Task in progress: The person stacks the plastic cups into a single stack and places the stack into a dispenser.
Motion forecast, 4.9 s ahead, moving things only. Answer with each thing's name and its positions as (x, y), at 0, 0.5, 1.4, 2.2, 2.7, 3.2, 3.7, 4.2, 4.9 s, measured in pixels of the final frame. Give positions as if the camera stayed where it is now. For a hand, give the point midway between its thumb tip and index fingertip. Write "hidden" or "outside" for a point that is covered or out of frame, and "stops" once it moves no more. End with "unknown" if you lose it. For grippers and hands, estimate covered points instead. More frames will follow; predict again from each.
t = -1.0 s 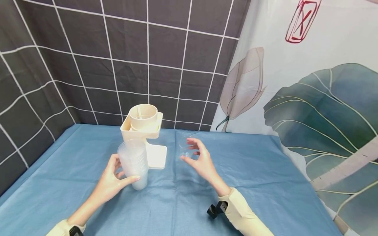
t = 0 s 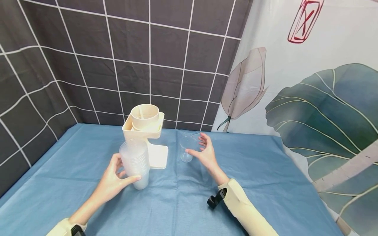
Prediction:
single clear plastic cup: (189, 147) (188, 147) (188, 147) (187, 148) (184, 148) (180, 145) (178, 140) (173, 138) (164, 134)
right hand: (196, 142) (193, 144) (191, 146) (189, 145) (187, 143) (182, 140) (179, 135) (175, 134) (165, 130)

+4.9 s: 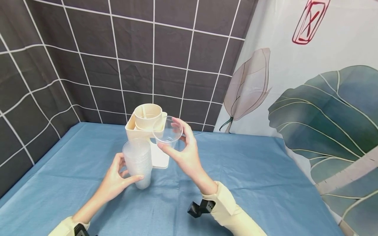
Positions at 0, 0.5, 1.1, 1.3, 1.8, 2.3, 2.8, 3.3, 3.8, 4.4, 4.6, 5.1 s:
single clear plastic cup: (168, 134) (160, 132) (151, 134) (148, 135) (144, 139) (141, 142) (139, 144) (137, 146) (137, 149) hidden hidden hidden
right hand: (168, 130) (161, 129) (152, 132) (149, 133) (147, 136) (144, 138) (142, 140) (140, 144) (140, 146) (144, 152) (145, 157) (148, 165)

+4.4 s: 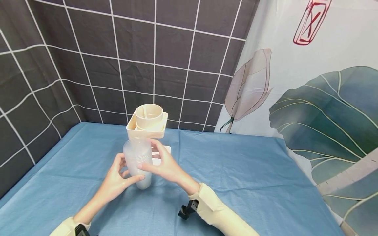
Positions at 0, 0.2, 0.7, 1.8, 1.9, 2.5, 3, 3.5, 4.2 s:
stack of translucent plastic cups: (139, 162) (139, 162) (140, 162) (140, 162) (140, 162) (140, 157) (143, 143) (147, 119) (149, 82)
left hand: (139, 167) (139, 166) (139, 166) (138, 170) (138, 170) (137, 165) (139, 153) (141, 130) (140, 93)
right hand: (145, 153) (146, 157) (149, 165) (148, 166) (148, 166) (150, 161) (153, 150) (157, 127) (159, 91)

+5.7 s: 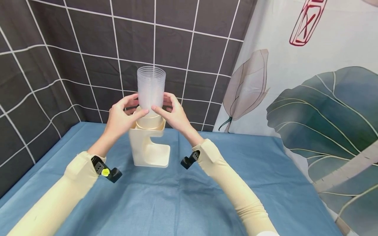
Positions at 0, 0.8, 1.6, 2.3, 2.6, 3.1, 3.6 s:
stack of translucent plastic cups: (151, 92) (149, 98) (148, 103) (147, 109) (146, 110) (146, 112) hidden
left hand: (144, 101) (143, 107) (139, 109) (135, 116) (134, 118) (133, 119) unknown
right hand: (159, 100) (157, 106) (160, 98) (136, 87) (135, 89) (137, 95) unknown

